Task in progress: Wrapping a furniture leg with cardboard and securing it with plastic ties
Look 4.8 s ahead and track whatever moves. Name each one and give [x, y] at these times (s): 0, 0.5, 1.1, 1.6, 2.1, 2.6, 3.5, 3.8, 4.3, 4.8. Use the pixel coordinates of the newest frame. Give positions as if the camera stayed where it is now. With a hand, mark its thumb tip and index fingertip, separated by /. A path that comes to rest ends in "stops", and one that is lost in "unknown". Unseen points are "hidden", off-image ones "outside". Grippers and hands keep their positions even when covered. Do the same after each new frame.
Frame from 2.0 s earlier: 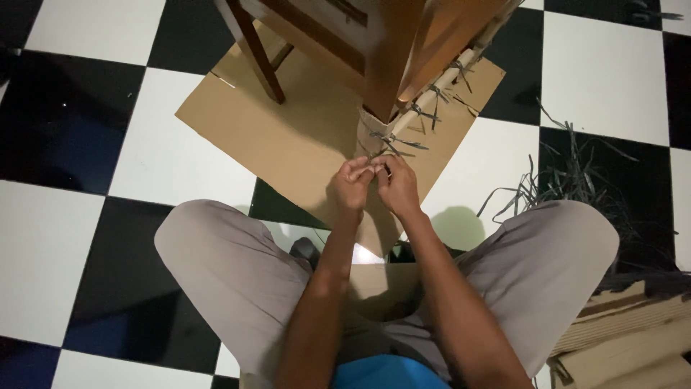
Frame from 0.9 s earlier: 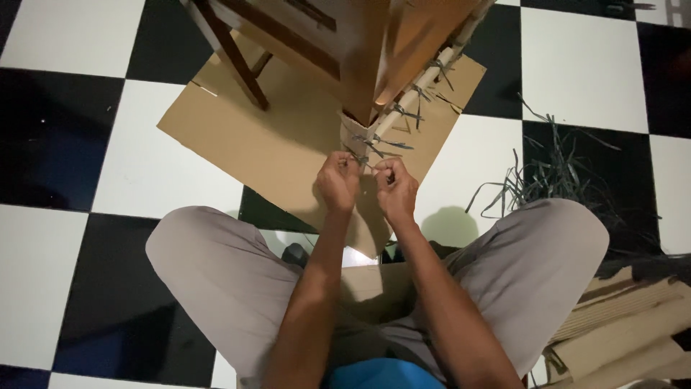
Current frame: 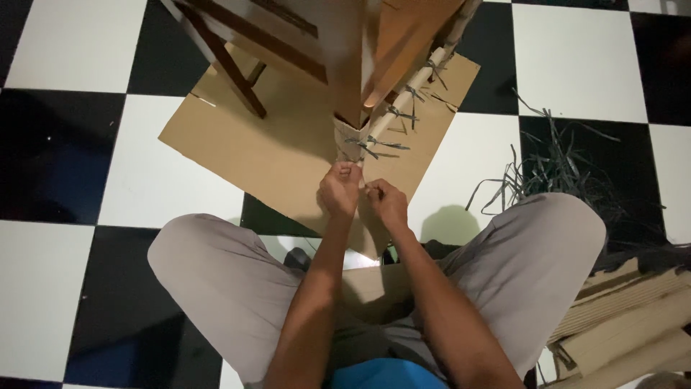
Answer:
dark plastic tie strip: hidden [479, 184] [479, 184] [478, 188] [434, 209] [403, 201] [356, 184] stops
left hand: [357, 166]/[352, 166] [363, 179]/[359, 182] [405, 241]/[402, 244] [407, 232]/[401, 235] [395, 205]/[393, 205] [372, 194]/[369, 202] [339, 175]/[338, 175] [337, 184]/[346, 186] [343, 176]/[343, 176] [334, 176]/[333, 173]
right hand: [371, 192]/[368, 189] [383, 208]/[381, 205] [437, 219]/[451, 213] [446, 219]/[448, 212] [397, 222]/[395, 228] [391, 199]/[391, 201] [384, 178]/[377, 177] [371, 186]/[366, 183] [371, 178]/[366, 176] [381, 192]/[374, 186]

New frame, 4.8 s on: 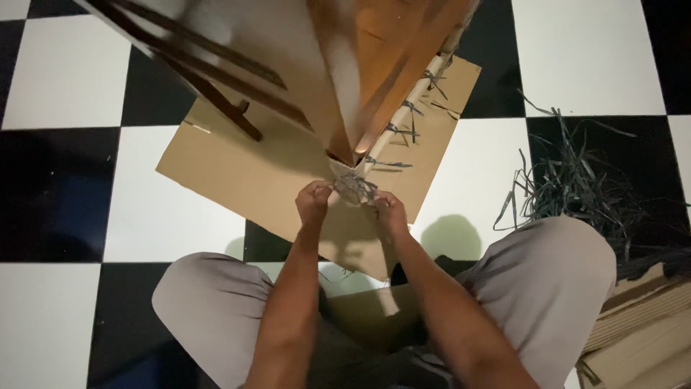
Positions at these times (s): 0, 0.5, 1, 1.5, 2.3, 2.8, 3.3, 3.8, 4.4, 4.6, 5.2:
dark plastic tie strip: [352, 196] [355, 209] [358, 209] [356, 210] [358, 206] [352, 205] stops
left hand: [331, 187]/[330, 184] [347, 202]/[343, 205] [356, 208]/[357, 207] [356, 209]/[355, 210] [356, 211]/[355, 209] [350, 204]/[349, 209] [332, 190]/[351, 194] [350, 209]/[351, 199] [338, 203]/[334, 210] [339, 201]/[335, 206] [331, 197]/[330, 203]
right hand: [378, 201]/[371, 195] [368, 210]/[368, 211] [365, 219]/[359, 216] [365, 218]/[364, 220] [359, 206]/[363, 205] [354, 208]/[352, 204] [357, 205]/[358, 206] [362, 207]/[356, 204] [363, 203]/[368, 202] [371, 204]/[375, 198] [374, 211]/[376, 206]

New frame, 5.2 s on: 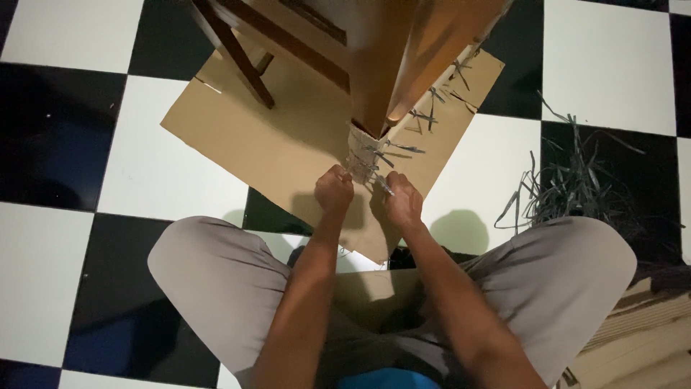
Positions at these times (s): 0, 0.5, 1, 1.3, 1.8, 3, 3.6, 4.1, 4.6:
left hand: [342, 175]/[341, 180] [352, 183]/[360, 182] [367, 194]/[365, 197] [367, 199]/[370, 193] [359, 183]/[357, 192] [367, 199]/[365, 199] [361, 186]/[357, 184] [339, 175]/[342, 171] [362, 184]/[363, 183]
right hand: [386, 191]/[388, 186] [373, 198]/[371, 198] [366, 188]/[367, 187] [371, 185]/[371, 184] [364, 191]/[360, 189] [370, 188]/[366, 185] [371, 193]/[371, 191] [384, 195]/[386, 195] [378, 200]/[381, 204]

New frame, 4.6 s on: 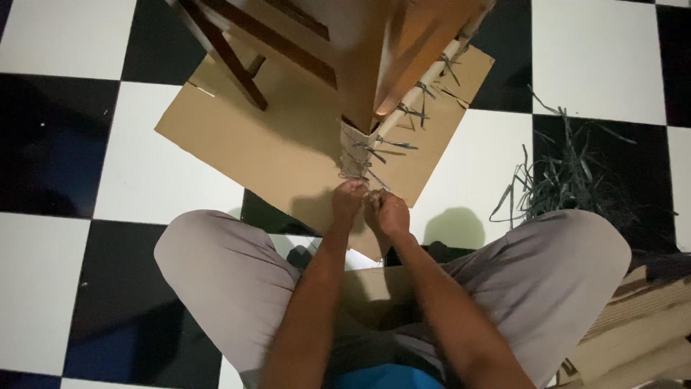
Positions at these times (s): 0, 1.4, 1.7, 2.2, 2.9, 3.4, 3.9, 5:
dark plastic tie strip: [501, 202] [505, 198] [509, 213] [461, 195] [402, 178] [407, 197] [387, 210] [399, 179]
left hand: [358, 184]/[360, 183] [405, 221]/[401, 221] [400, 222]/[396, 221] [411, 209]/[406, 210] [385, 205]/[384, 208] [367, 202]/[368, 207] [354, 207]/[356, 211] [351, 166]/[349, 143]
right hand: [375, 199]/[378, 203] [456, 221]/[468, 218] [462, 228]/[474, 220] [420, 218]/[417, 205] [392, 213]/[390, 206] [379, 210]/[375, 212] [373, 217]/[370, 218] [419, 164]/[418, 162]

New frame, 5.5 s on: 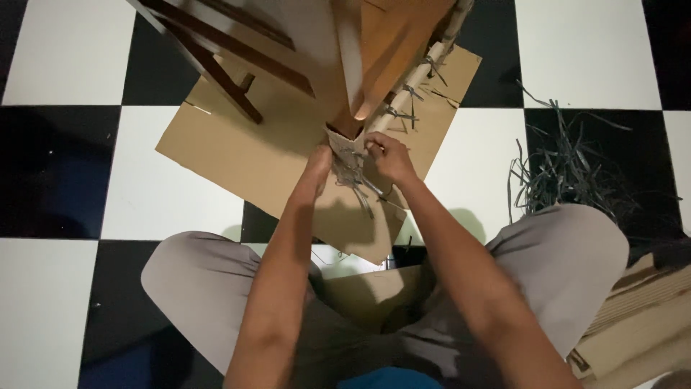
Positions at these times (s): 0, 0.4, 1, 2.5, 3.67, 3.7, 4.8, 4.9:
dark plastic tie strip: [351, 161] [348, 165] [355, 183] stops
left hand: [331, 143]/[334, 142] [320, 163]/[320, 163] [351, 186]/[348, 185] [349, 189]/[347, 185] [350, 188]/[351, 186] [350, 188]/[351, 186] [332, 168]/[348, 177] [330, 169]/[347, 178]
right hand: [371, 146]/[364, 140] [376, 158]/[373, 153] [369, 182]/[367, 179] [358, 190]/[356, 191] [359, 191]/[361, 187] [359, 190]/[360, 186] [361, 184]/[360, 183] [360, 183]/[362, 180]

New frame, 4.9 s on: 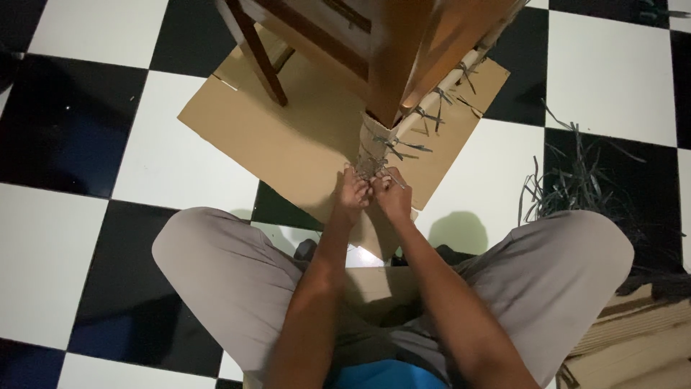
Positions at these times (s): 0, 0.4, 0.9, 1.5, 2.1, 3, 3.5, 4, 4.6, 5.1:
left hand: [348, 163]/[362, 174] [370, 177]/[374, 172] [361, 173]/[358, 178] [351, 165]/[351, 169] [377, 181]/[373, 176] [371, 187]/[374, 176] [372, 183]/[373, 179] [359, 164]/[367, 170] [370, 171]/[371, 170] [369, 173]/[369, 173]
right hand: [376, 180]/[378, 177] [376, 185]/[374, 182] [387, 181]/[386, 176] [385, 182]/[384, 180] [380, 197]/[378, 196] [382, 171]/[382, 170] [380, 177]/[373, 170] [376, 176]/[375, 172] [382, 172]/[382, 172] [378, 179]/[372, 174]

